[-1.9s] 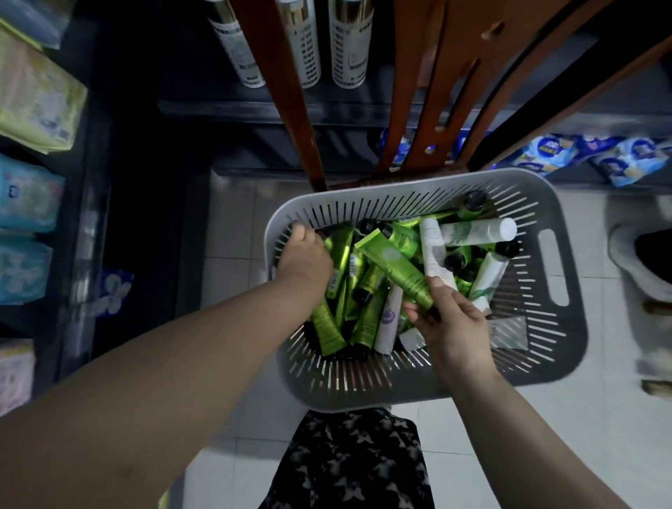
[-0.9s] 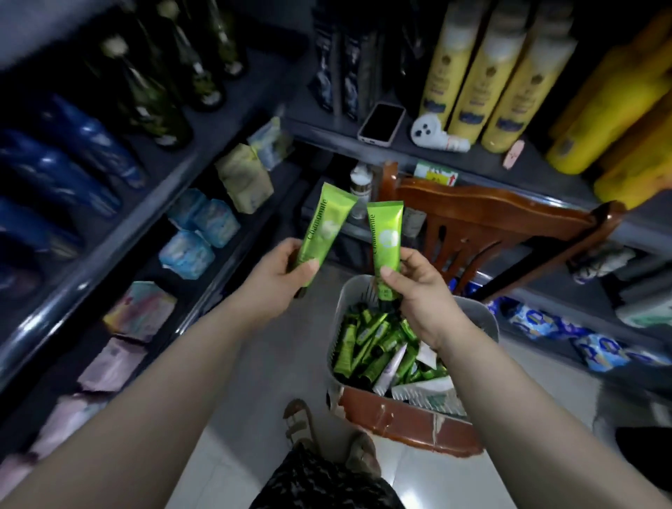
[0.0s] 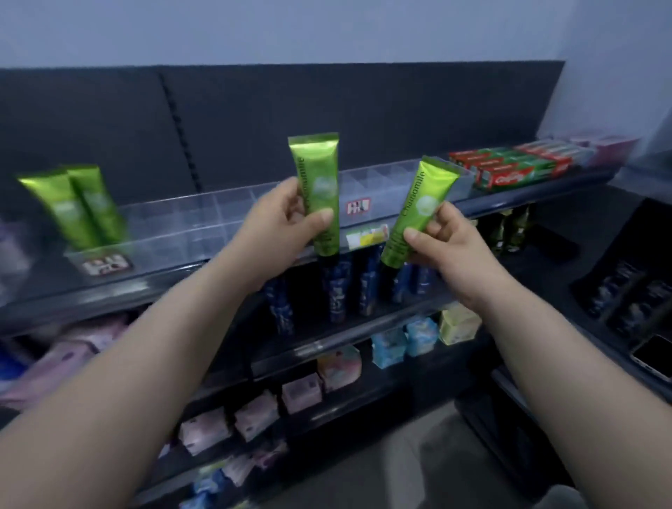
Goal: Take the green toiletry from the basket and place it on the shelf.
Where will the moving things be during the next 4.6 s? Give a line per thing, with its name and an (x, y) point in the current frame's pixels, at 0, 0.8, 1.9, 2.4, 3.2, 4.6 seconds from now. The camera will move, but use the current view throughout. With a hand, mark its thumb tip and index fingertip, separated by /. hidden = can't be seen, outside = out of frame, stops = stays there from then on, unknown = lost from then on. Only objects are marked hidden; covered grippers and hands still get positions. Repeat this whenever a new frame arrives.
green tube with black cap: (319, 193) (27, 114) (71, 169) (71, 169) hidden hidden
green tube with black cap: (418, 211) (114, 123) (101, 165) (101, 165) hidden hidden
left hand: (332, 212)/(334, 195) (43, 114)/(38, 99) (64, 112)/(66, 101) (270, 166)/(268, 133) (593, 375)/(592, 343) outside
right hand: (405, 233)/(406, 212) (111, 139)/(99, 117) (120, 153)/(113, 135) (293, 187)/(293, 149) (667, 426)/outside outside

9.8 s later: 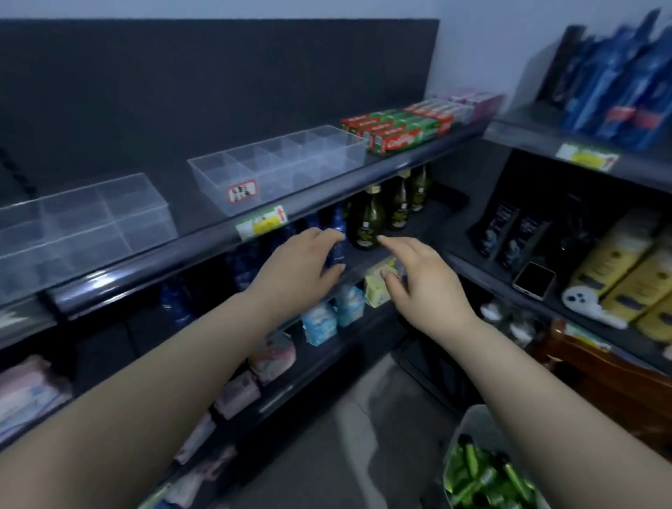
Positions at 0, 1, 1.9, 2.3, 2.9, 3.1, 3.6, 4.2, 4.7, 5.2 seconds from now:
green tube with black cap: hidden hidden hidden hidden (519, 461) (540, 454) (520, 371) (347, 289) (53, 170) outside
green tube with black cap: hidden hidden (503, 479) (532, 502) (546, 471) (550, 438) (545, 371) (394, 283) (165, 174) outside
left hand: (344, 262)/(344, 232) (492, 472)/(497, 441) (482, 474)/(484, 452) (485, 487)/(479, 475) (514, 465)/(525, 456) (523, 442)/(540, 438) (497, 370)/(507, 339) (355, 294)/(354, 276) (61, 171)/(58, 152) outside
right hand: (384, 270)/(380, 235) outside/(563, 498) (504, 488)/(510, 471) (519, 489)/(532, 490) (565, 496)/(563, 492) (559, 466)/(556, 456) (551, 401)/(538, 380) (406, 302)/(396, 299) (166, 202)/(152, 184) outside

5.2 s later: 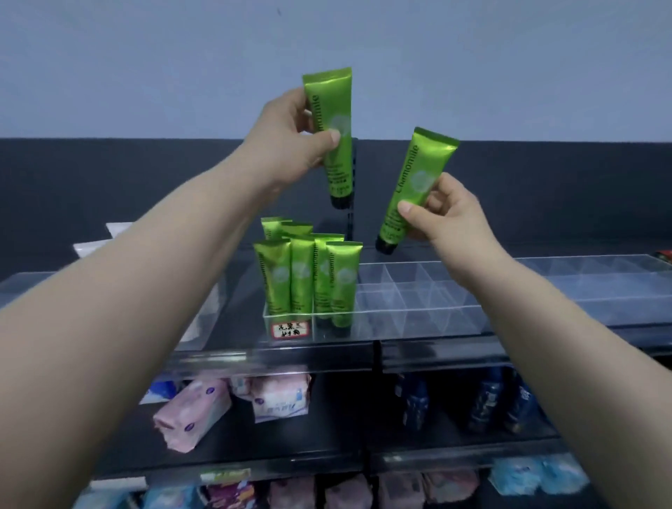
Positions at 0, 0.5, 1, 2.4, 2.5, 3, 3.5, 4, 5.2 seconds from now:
green tube with black cap: (333, 136) (325, 197) (322, 205) hidden hidden hidden hidden hidden hidden
green tube with black cap: (417, 189) (355, 214) (345, 233) hidden hidden hidden hidden hidden hidden
left hand: (334, 138)/(336, 115) (332, 200)/(327, 195) (328, 215)/(320, 210) outside outside outside outside outside outside
right hand: (400, 205)/(403, 186) (348, 233)/(343, 220) (341, 256)/(329, 236) outside outside unknown

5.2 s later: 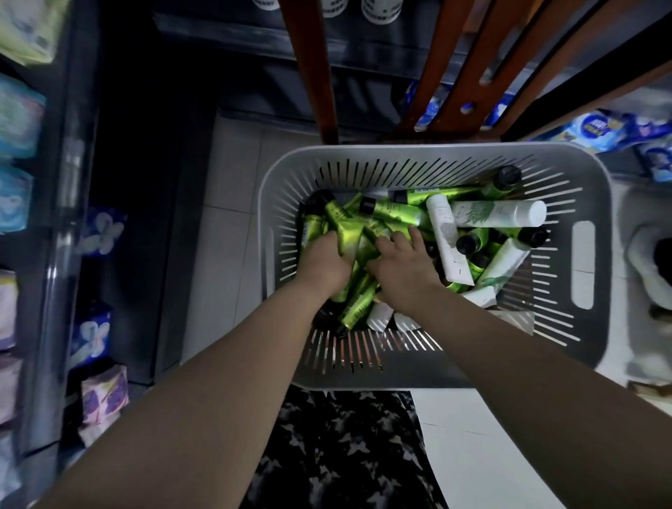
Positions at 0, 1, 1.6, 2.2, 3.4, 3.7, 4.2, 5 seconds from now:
green tube with black cap: (348, 250) (157, 244) hidden hidden hidden hidden hidden hidden
left hand: (351, 246)/(345, 249) outside/(2, 165) unknown

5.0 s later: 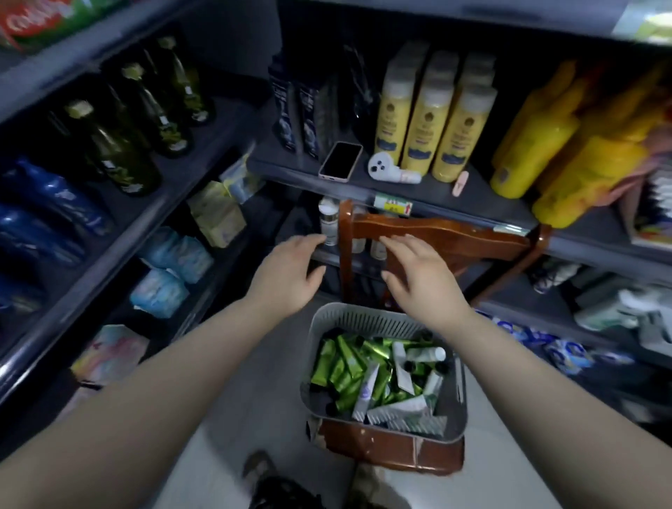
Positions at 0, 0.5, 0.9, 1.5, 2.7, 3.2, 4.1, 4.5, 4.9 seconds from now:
green tube with black cap: hidden hidden hidden hidden (325, 290) (137, 266) hidden hidden hidden
green tube with black cap: hidden hidden hidden hidden (368, 306) (218, 240) hidden hidden hidden
left hand: (324, 264)/(323, 231) (340, 353)/(345, 332) (342, 357)/(356, 341) (345, 350)/(351, 342) (341, 285)/(343, 279) (150, 253)/(142, 242) unknown
right hand: (385, 272)/(383, 235) (397, 357)/(396, 334) (380, 356)/(383, 337) (374, 353)/(371, 339) (366, 316)/(361, 312) (215, 260)/(198, 237) unknown

